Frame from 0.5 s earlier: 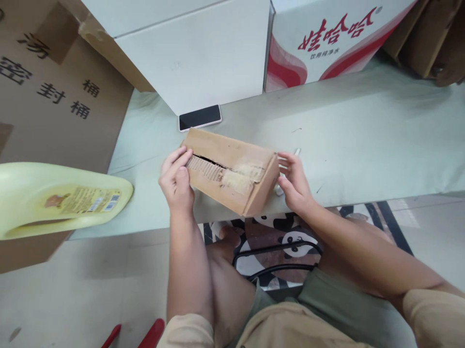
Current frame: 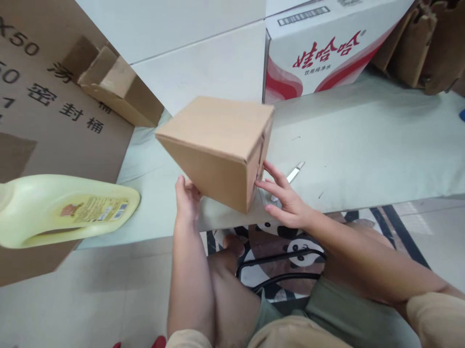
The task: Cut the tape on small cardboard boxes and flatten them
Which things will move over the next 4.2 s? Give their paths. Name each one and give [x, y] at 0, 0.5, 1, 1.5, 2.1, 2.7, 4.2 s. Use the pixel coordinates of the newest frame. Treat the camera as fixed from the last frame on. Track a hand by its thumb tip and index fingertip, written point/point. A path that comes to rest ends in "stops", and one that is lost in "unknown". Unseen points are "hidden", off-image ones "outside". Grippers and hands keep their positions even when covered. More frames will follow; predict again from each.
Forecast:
small brown cardboard box: [222, 150] [242, 163] [241, 164] [244, 163] [251, 160] stops
white utility knife: [289, 180] [289, 180] [291, 176] [283, 162] [299, 215] [293, 219] [297, 211]
right hand: [264, 208]/[251, 187] [272, 209]/[260, 190] [276, 183]/[278, 179] [289, 176]/[281, 174] [290, 215]/[289, 219] [283, 210]/[275, 209] [285, 201]/[277, 200]

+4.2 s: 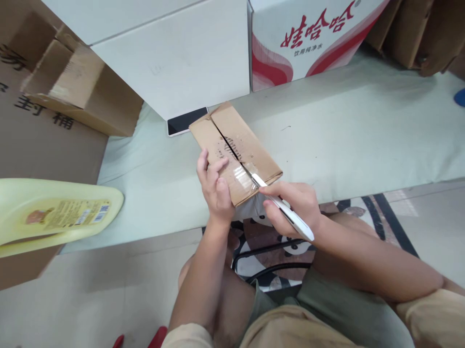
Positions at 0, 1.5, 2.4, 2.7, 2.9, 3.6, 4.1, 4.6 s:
white utility knife: [283, 208] [328, 228] [296, 211] [314, 202] [317, 202] [309, 206] [325, 213] hidden
right hand: [268, 199]/[260, 198] [303, 214]/[293, 222] [281, 200]/[271, 204] [290, 193]/[280, 199] [294, 194]/[283, 200] [289, 199]/[280, 203] [299, 202]/[290, 209] unknown

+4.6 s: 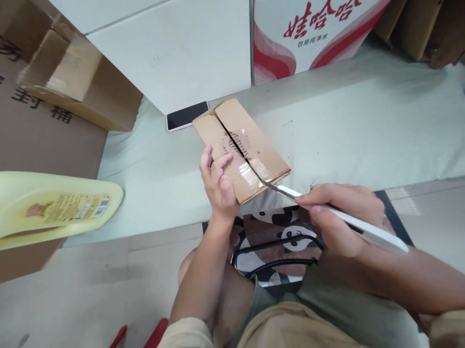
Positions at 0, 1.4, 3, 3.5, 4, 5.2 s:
small brown cardboard box: [240, 152] [218, 144] [243, 140] stops
left hand: [222, 177]/[230, 157] [189, 164]/[193, 157] unknown

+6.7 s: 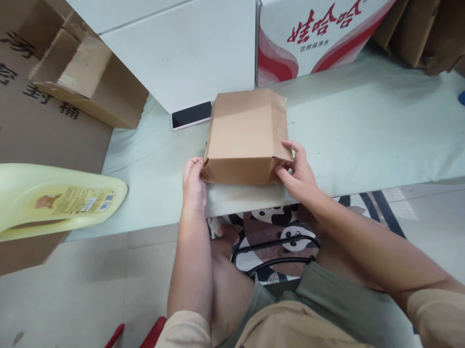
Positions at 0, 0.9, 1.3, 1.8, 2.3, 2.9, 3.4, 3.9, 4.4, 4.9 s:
small brown cardboard box: [247, 138] [247, 139] [247, 139] [247, 139] [246, 139] [246, 138] [244, 135] [245, 141] [241, 146] [238, 137]
left hand: [204, 158]/[200, 166] [204, 157]/[200, 166] [205, 158]/[200, 167] [204, 157]/[200, 167] [205, 159]/[199, 167] [205, 157]/[199, 166] [209, 162]/[193, 152] [192, 153]/[189, 160] [197, 154]/[196, 169] [193, 157]/[191, 169]
right hand: [276, 168]/[279, 146] [275, 169]/[278, 147] [274, 170]/[278, 147] [275, 170]/[278, 148] [274, 170]/[277, 149] [274, 170]/[278, 148] [275, 165]/[279, 141] [306, 142]/[298, 134] [278, 151]/[280, 139] [274, 150]/[275, 143]

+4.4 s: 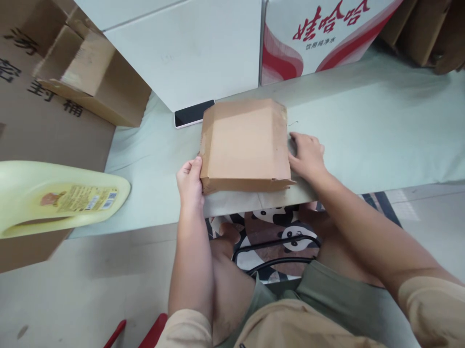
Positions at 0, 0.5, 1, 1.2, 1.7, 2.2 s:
small brown cardboard box: [245, 145] [242, 136] [244, 132] [236, 138] [239, 143] [241, 138]
left hand: [200, 153]/[199, 168] [198, 155]/[194, 168] [205, 157]/[202, 155] [202, 154]/[199, 152] [218, 166]/[205, 152] [224, 179]/[216, 154]
right hand: [281, 150]/[283, 138] [278, 149]/[279, 142] [302, 141]/[291, 147] [291, 158]/[285, 158] [282, 157]/[288, 147] [282, 156]/[290, 139]

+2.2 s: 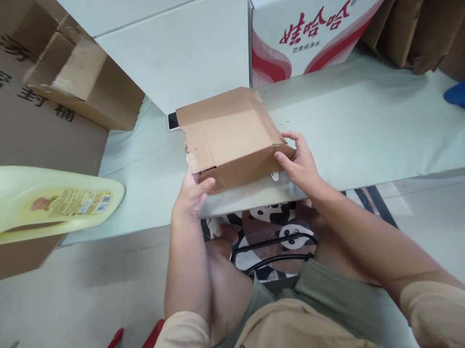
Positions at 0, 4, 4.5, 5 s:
small brown cardboard box: [232, 138] [227, 138] outside outside
left hand: [216, 178]/[209, 155] [168, 157]/[174, 153] [187, 152]/[191, 150] [201, 141]/[203, 144]
right hand: [273, 155]/[280, 139] [281, 164]/[279, 163] outside [446, 34]/outside

